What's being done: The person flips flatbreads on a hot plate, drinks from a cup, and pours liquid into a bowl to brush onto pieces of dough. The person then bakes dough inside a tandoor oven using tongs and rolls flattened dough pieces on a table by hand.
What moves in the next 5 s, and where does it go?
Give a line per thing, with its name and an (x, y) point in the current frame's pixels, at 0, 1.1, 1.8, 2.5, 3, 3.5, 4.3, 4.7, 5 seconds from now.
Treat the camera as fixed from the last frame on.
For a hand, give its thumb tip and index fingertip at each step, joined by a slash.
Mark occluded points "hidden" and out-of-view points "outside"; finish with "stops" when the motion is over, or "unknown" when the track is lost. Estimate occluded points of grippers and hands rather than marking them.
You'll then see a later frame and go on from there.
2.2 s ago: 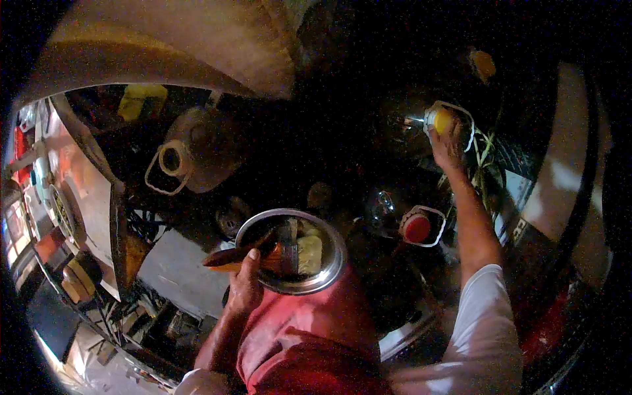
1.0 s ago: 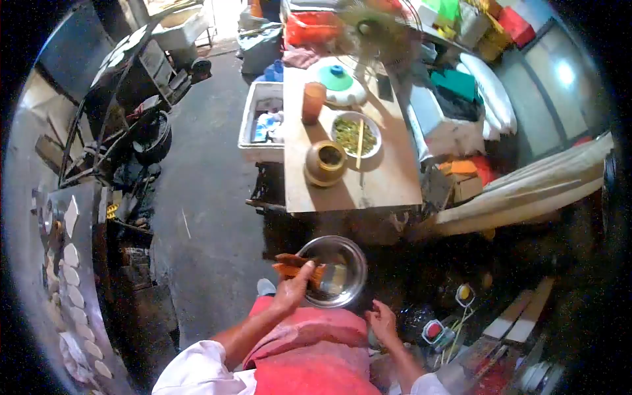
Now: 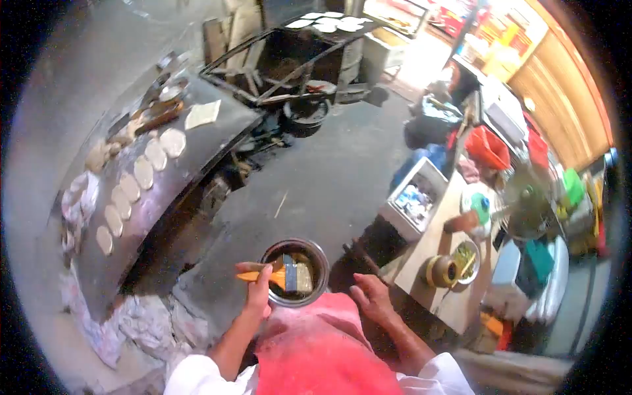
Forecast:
steel oil bowl: (294, 273) (129, 154) (144, 154) (127, 205) (105, 243) (99, 279) (102, 272) (104, 266) (103, 259)
orange-handled pastry brush: (279, 276) (143, 184) (154, 210) (152, 189) (141, 225) (122, 228) (127, 213) (135, 217) (137, 197)
dark-bristled brush: (265, 267) (115, 164) (123, 171) (118, 217) (98, 254) (97, 290) (99, 285) (100, 277) (98, 271)
left hand: (270, 265)/(270, 261) (117, 159)/(121, 162) (128, 161)/(137, 164) (115, 212)/(123, 215) (95, 249)/(103, 251) (92, 287)/(100, 289) (94, 281)/(103, 282) (95, 275)/(103, 276) (94, 268)/(101, 267)
right hand: (355, 288)/(358, 275) (210, 166)/(214, 161) (133, 161)/(132, 158) (111, 165)/(113, 166) (102, 200)/(104, 203) (88, 225)/(88, 224) (94, 219)/(91, 217) (105, 223)/(101, 220) (107, 210)/(104, 206)

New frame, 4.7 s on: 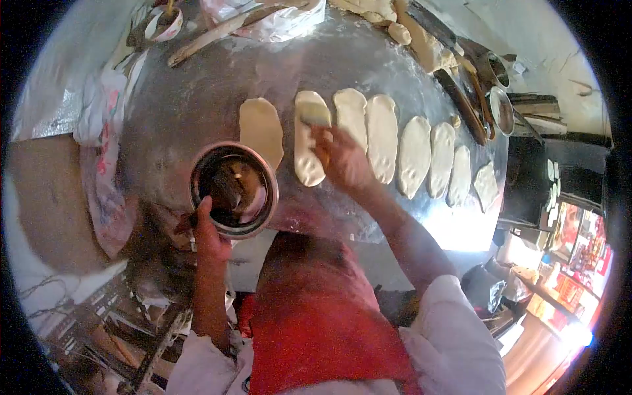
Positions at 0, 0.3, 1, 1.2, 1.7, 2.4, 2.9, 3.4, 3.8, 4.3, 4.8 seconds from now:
steel oil bowl: (233, 190) (249, 188) (352, 215) (407, 230) (452, 225) (486, 225) (418, 211) (227, 158) (202, 78) (215, 61) (418, 151)
orange-handled pastry brush: (322, 129) (355, 120) (403, 152) (395, 190) (439, 179) (440, 221) (415, 168) (364, 142) (247, 111) (216, 75) hidden
dark-bristled brush: (210, 201) (219, 198) (267, 207) (302, 222) (348, 219) (380, 213) (311, 190) (211, 157) (194, 114) hidden hidden
left hand: (205, 201)/(213, 193) (215, 193)/(224, 184) (267, 206)/(268, 196) (302, 224)/(299, 210) (347, 223)/(344, 213) (379, 213)/(372, 204) (311, 196)/(307, 183) (202, 155)/(210, 150) (194, 107)/(206, 104) (184, 87)/(187, 91) (444, 252)/(447, 237)
right hand: (319, 162)/(316, 147) (350, 157)/(350, 143) (427, 177)/(428, 164) (428, 210)/(430, 200) (468, 199)/(471, 187) (465, 245)/(469, 236) (430, 196)/(433, 186) (360, 177)/(360, 164) (283, 152)/(259, 117) (386, 244)/(393, 230) (435, 299)/(436, 293)

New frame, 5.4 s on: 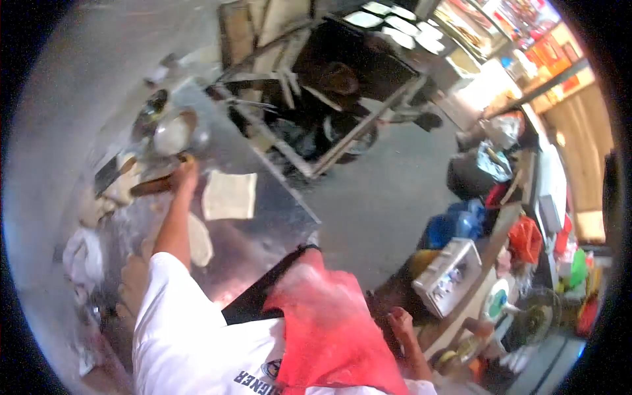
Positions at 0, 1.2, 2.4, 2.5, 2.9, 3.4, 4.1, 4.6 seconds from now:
bamboo tongs: (176, 163) (462, 61) (450, 64) (452, 64) (426, 58) (451, 31) (436, 32) (489, 50)
black griddle plate: (395, 33) (395, 33) (381, 52) (374, 57) (350, 68) (348, 66) (352, 59) (352, 59)
brown rag: hidden (406, 27) (364, 54) (357, 59) (322, 68) (324, 59) hidden hidden
browned baked flatbread: hidden hidden hidden hidden (416, 60) (416, 60) (409, 47) (453, 58)
left hand: (193, 163)/(191, 167) (459, 87)/(459, 83) (368, 57)/(365, 58) (361, 62)/(358, 63) (329, 72)/(324, 75) (339, 67)/(336, 67) (442, 85)/(439, 88) (450, 50)/(449, 54)
right hand: (388, 315)/(393, 309) (460, 72)/(448, 76) (451, 76)/(447, 84) (455, 77)/(451, 86) (434, 73)/(430, 82) (459, 48)/(459, 41) (451, 38)/(446, 37) (494, 66)/(489, 71)

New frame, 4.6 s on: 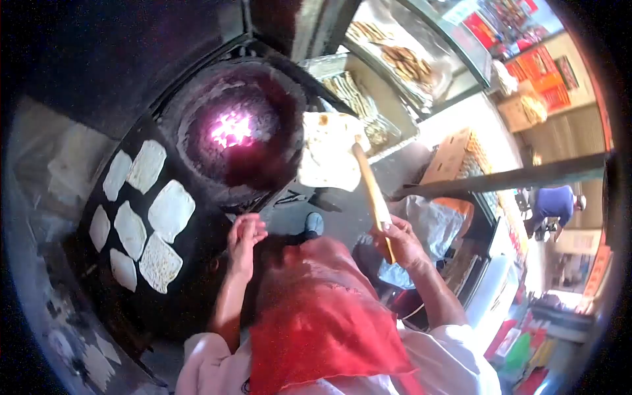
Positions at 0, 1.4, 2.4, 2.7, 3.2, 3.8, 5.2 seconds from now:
bamboo tongs: (373, 197) (377, 138) (374, 84) (385, 88) (236, 230) (242, 202) (201, 244)
browned baked flatbread: (332, 150) (345, 101) (354, 87) hidden hidden hidden hidden
white square flatbread: (171, 210) (171, 210) (171, 210) (171, 210) (171, 210) (208, 179) (254, 162)
speckled square flatbread: (160, 263) (160, 263) (160, 263) (160, 263) (160, 263) (160, 263) (184, 234)
left hand: (249, 219)/(256, 217) (276, 290)/(277, 292) (293, 307)/(293, 310) (290, 299)/(291, 301) (250, 303)/(250, 300) (235, 316)/(238, 314) (169, 275)/(166, 269)
right hand: (384, 227)/(372, 228) (379, 136)/(371, 146) (377, 94)/(384, 95) (391, 105)/(390, 105) (272, 246)/(268, 238) (252, 214)/(255, 214) (222, 254)/(223, 250)

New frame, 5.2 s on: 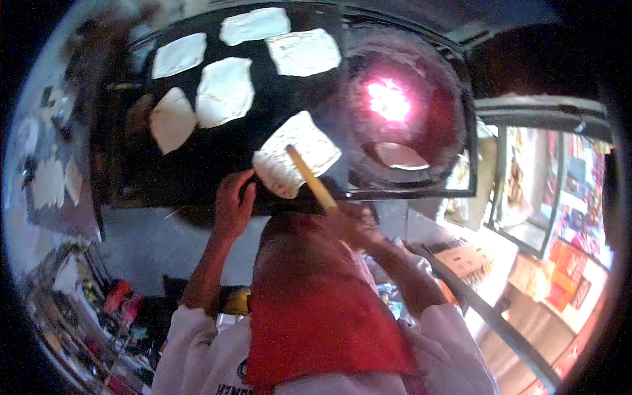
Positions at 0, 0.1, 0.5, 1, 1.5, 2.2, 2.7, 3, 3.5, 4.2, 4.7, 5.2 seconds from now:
bamboo tongs: (315, 185) (397, 169) (454, 153) (469, 167) (324, 184) (454, 104) (438, 139) (306, 111) (329, 141) (418, 66) (366, 129) (305, 182)
speckled square flatbread: (296, 154) (381, 143) (438, 139) stops
white square flatbread: (224, 91) (224, 91) (224, 91) (224, 91) (283, 143) (434, 94) (432, 88) stops
speckled rectangular flatbread: (303, 52) (303, 52) (303, 52) (303, 52) (303, 52) (303, 52) (303, 52) (303, 52) (313, 107) (398, 67) (391, 52) (391, 52)
white square flatbread: (172, 119) (172, 119) (172, 119) (172, 119) (172, 119) (172, 119) (172, 119) (172, 119) (172, 119) (172, 119) (172, 119) (289, 149)
left hand: (250, 184)/(250, 174) (271, 211)/(272, 201) (294, 245)/(294, 237) (260, 180)/(259, 172) (267, 161)/(269, 150) (276, 255)/(274, 248) (259, 258)/(262, 254) (231, 249)/(235, 243) (232, 253)/(235, 252) (263, 286)/(266, 282) (183, 171)/(180, 164) (263, 155)/(261, 149)
right hand: (335, 216)/(331, 209) (418, 201)/(411, 188) (460, 169)/(464, 176) (473, 187)/(469, 189) (347, 214)/(342, 205) (459, 118)/(455, 104) (451, 141)/(444, 136) (310, 123)/(299, 126) (337, 158)/(337, 159) (436, 73)/(435, 62) (408, 152)/(404, 150) (331, 218)/(328, 207)

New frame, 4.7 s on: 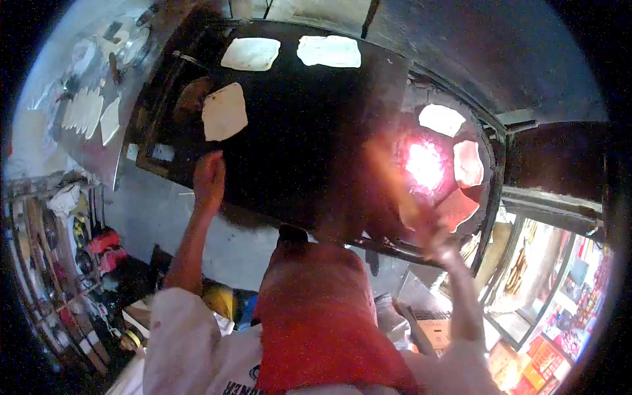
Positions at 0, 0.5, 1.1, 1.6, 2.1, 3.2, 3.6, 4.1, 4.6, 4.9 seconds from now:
bamboo tongs: (397, 188) (328, 217) (398, 233) (396, 244) (319, 83) (421, 255) (434, 276) (422, 276) (445, 234) (494, 179)
black griddle plate: (296, 128) (296, 128) (296, 128) (296, 128) (296, 128) (296, 128) (296, 128) (296, 128) (301, 120) (312, 115)
white square flatbread: (224, 112) (323, 182) (399, 197) (390, 190) stops
white rectangular flatbread: (329, 51) (329, 51) (329, 51) (329, 51) (328, 50) (414, 206) (402, 141) (395, 131) stops
left hand: (220, 164)/(219, 157) (299, 180)/(299, 173) (290, 263)/(291, 256) (252, 261)/(251, 258) (219, 263)/(224, 263) (421, 190)/(420, 181) (408, 131)/(414, 115) (402, 110)/(402, 101) (255, 74)/(248, 66) (266, 195)/(265, 187)
right hand: (427, 220)/(425, 217) (339, 257)/(340, 246) (404, 226)/(393, 228) (400, 255)/(381, 252) (317, 80)/(314, 95) (429, 292)/(431, 270) (428, 306)/(432, 293) (416, 308)/(421, 291) (453, 262)/(447, 252) (495, 199)/(504, 192)

